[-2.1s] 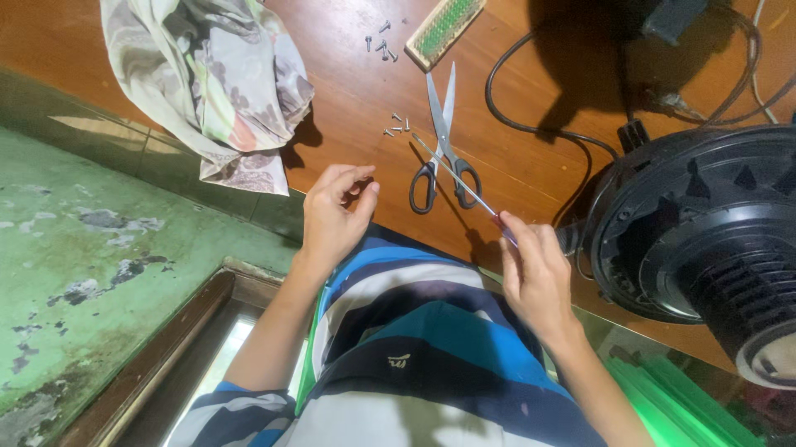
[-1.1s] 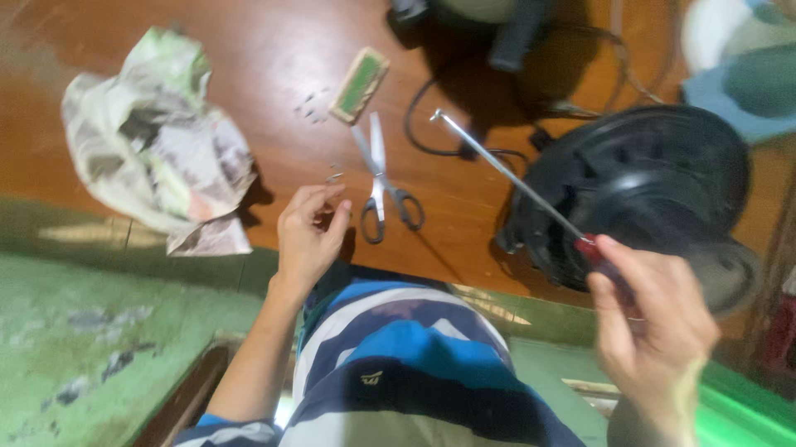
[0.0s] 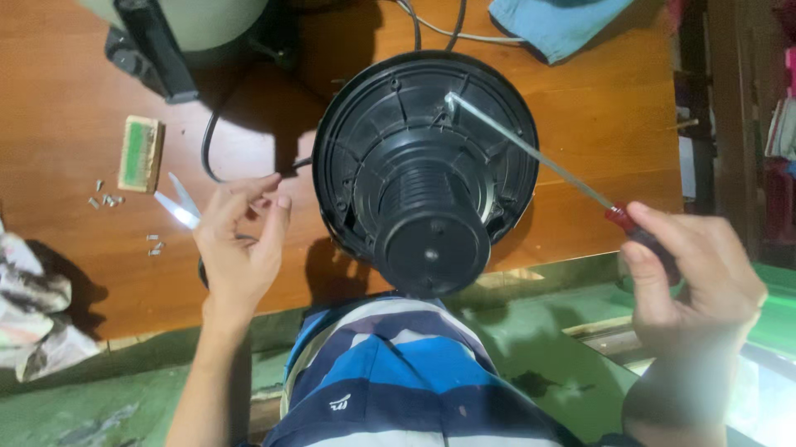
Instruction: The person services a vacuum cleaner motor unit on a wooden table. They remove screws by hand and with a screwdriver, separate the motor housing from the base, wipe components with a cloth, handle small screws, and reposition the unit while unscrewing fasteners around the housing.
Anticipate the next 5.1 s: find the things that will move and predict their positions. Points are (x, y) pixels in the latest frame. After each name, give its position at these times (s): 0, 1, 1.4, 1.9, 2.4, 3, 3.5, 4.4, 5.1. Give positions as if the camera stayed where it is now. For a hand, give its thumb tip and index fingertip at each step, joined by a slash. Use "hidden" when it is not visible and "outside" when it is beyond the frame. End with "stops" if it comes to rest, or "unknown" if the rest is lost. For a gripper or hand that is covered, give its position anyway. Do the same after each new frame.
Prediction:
screwdriver with red and purple handle: (590, 192) (548, 211) (549, 213) (556, 209) (558, 137) (466, 112) (457, 99) (603, 222) (574, 177)
small silver screw: (450, 104) (436, 136) (436, 134) (439, 142) (448, 144) (450, 136) (450, 132) (452, 124) (455, 125)
left hand: (283, 198)/(276, 180) (423, 133)/(424, 119) (433, 142)/(432, 127) (434, 148)/(433, 128) (438, 145)/(436, 128) (434, 139)/(437, 122) (430, 134)/(435, 117) (441, 127)/(442, 116) (445, 126)/(447, 117)
right hand: (631, 238)/(643, 213) (586, 240)/(591, 223) (586, 245)/(592, 230) (592, 248)/(597, 228) (556, 186)/(541, 169) (458, 149)/(470, 136) (466, 131)/(480, 114) (679, 253)/(654, 277) (612, 220)/(599, 177)

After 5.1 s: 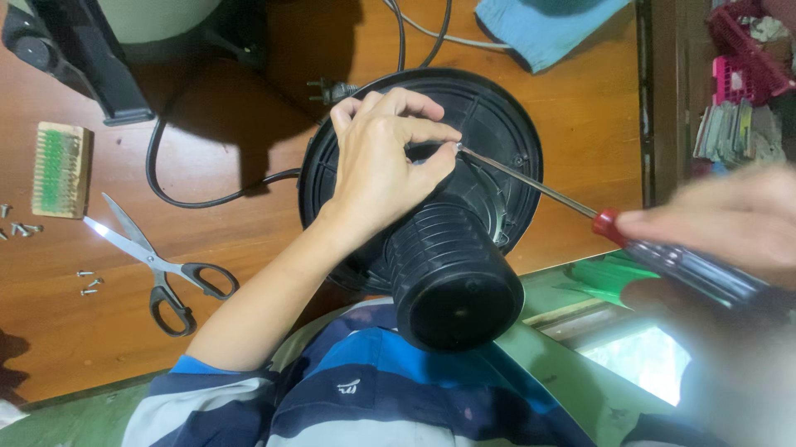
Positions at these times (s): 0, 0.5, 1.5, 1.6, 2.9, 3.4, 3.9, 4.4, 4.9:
screwdriver with red and purple handle: (582, 209) (538, 220) (553, 279) (541, 278) (571, 264) (538, 295) (520, 282) (501, 269) (543, 281)
small silver screw: (459, 148) (481, 163) hidden hidden hidden hidden (578, 218) (586, 232) hidden
left hand: (450, 151)/(452, 140) (448, 155)/(475, 130) (512, 249)/(542, 215) (500, 247)/(546, 213) (545, 286)/(562, 226) (505, 279)/(536, 235) (477, 269)/(506, 236) (446, 231)/(506, 217) (516, 268)/(538, 221)
right hand: (622, 256)/(607, 209) (498, 261)/(591, 245) (567, 323)/(612, 297) (589, 319)/(610, 312) (563, 313)/(616, 289) (552, 325)/(582, 307) (518, 331)/(549, 319) (545, 313)/(567, 298) (546, 313)/(586, 290)

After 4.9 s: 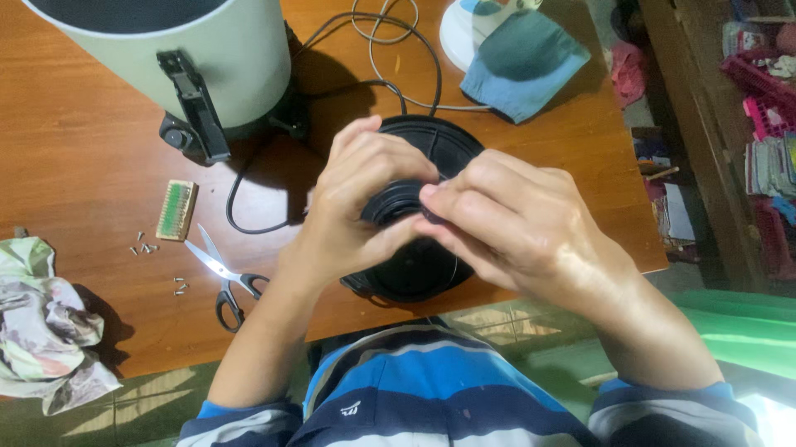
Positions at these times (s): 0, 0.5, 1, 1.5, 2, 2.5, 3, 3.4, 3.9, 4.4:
screwdriver with red and purple handle: (433, 211) (440, 195) (434, 194) (430, 192) (427, 190) (441, 201) (446, 203) (447, 189) (462, 194) (464, 194)
left hand: (434, 219)/(430, 177) (437, 229)/(441, 179) (434, 216)/(441, 179) (431, 208)/(438, 174) (431, 208)/(441, 166) (440, 209)/(458, 178) (449, 215)/(457, 180) (452, 206)/(461, 171) (464, 207)/(472, 174) (466, 209)/(473, 172)
right hand: (428, 224)/(431, 194) (439, 222)/(453, 193) (435, 217)/(440, 189) (430, 213)/(443, 186) (439, 208)/(434, 184) (440, 223)/(445, 196) (450, 222)/(455, 191) (453, 214)/(469, 183) (456, 218)/(495, 193) (456, 216)/(504, 194)

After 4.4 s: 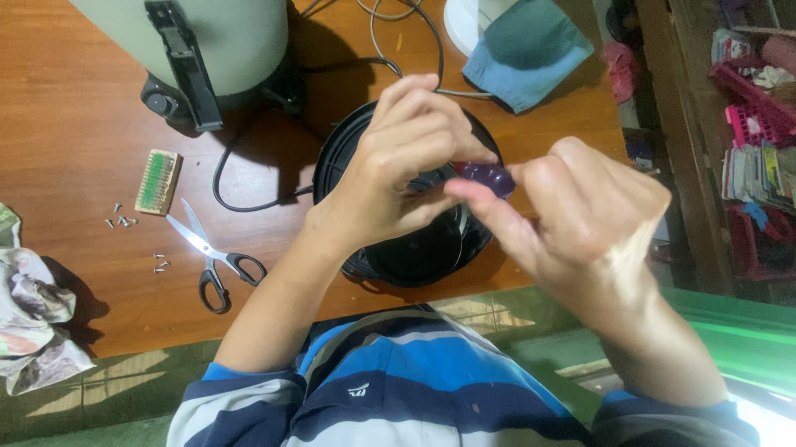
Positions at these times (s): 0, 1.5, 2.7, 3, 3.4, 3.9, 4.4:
screwdriver with red and purple handle: (476, 175) (468, 163) (474, 161) (474, 158) (478, 172) (470, 175) (479, 157)
left hand: (475, 191)/(487, 153) (467, 196)/(469, 144) (470, 181)/(487, 145) (471, 194)/(483, 140) (472, 183)/(486, 149) (459, 189)/(477, 158) (457, 184)/(480, 143)
right hand: (467, 198)/(518, 177) (464, 179)/(503, 155) (469, 183)/(506, 140) (479, 182)/(507, 150) (487, 188)/(494, 152) (481, 200)/(494, 158) (466, 192)/(467, 152)

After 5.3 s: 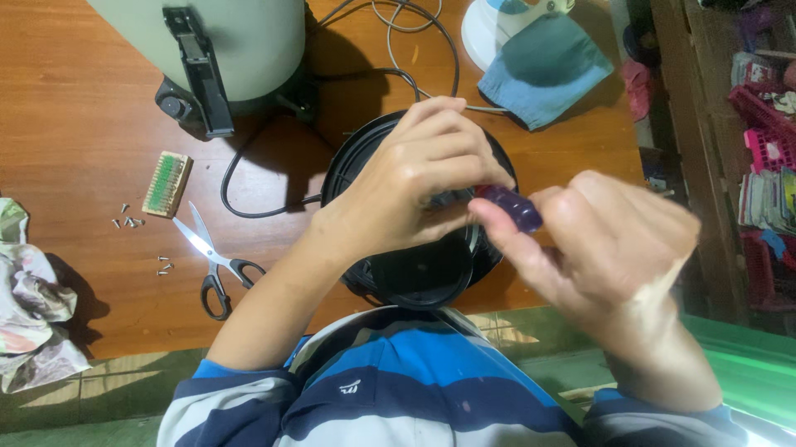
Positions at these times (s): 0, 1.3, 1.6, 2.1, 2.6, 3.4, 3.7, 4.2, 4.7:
screwdriver with red and purple handle: (495, 197) (515, 201) (506, 196) (511, 212) (486, 252) (506, 284) (517, 287) (497, 239) (480, 262)
small silver screw: hidden hidden hidden hidden (436, 164) (441, 182) (444, 194) (409, 178) (408, 187)
left hand: (488, 215)/(503, 178) (498, 214)/(513, 186) (488, 197)/(511, 178) (487, 218)/(504, 188) (425, 172)/(430, 162) (434, 181)/(434, 176) (424, 189)/(430, 171) (397, 199)/(392, 193) (403, 203)/(398, 170)
right hand: (489, 218)/(546, 210) (490, 216)/(567, 220) (508, 218)/(521, 184) (483, 226)/(516, 182) (489, 297)/(513, 269) (494, 317)/(511, 279) (514, 322)/(529, 295) (527, 277)/(518, 247) (513, 309)/(509, 257)

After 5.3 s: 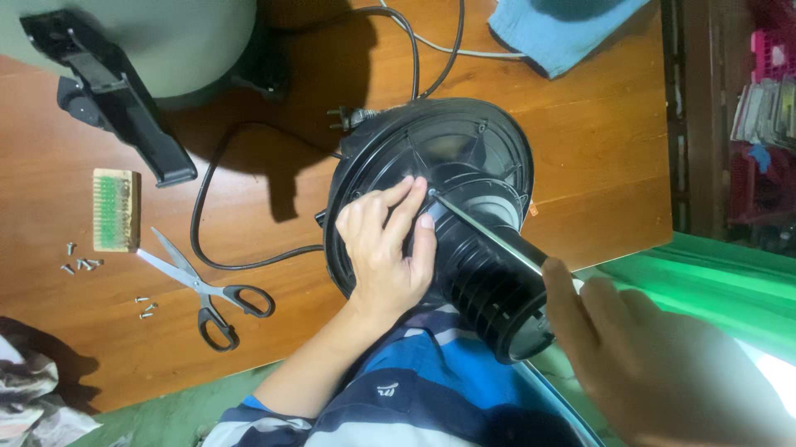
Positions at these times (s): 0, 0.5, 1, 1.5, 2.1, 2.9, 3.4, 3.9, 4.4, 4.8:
screwdriver with red and purple handle: (532, 266) (546, 261) (529, 279) (521, 253) (548, 258) (539, 280) (540, 277) (540, 285) (538, 275) (525, 279)
left hand: (429, 219)/(422, 182) (431, 225)/(419, 183) (430, 225)/(421, 190) (433, 228)/(418, 191) (430, 209)/(427, 191) (420, 213)/(418, 190) (424, 210)/(420, 187) (436, 210)/(441, 196) (433, 205)/(432, 187) (423, 209)/(417, 173)
right hand: (584, 336)/(566, 278) (593, 313)/(577, 261) (571, 320)/(546, 281) (601, 332)/(550, 269) (583, 289)/(585, 267) (575, 346)/(579, 298) (572, 330)/(580, 288) (585, 364)/(602, 308) (601, 357)/(614, 303) (586, 370)/(609, 326)

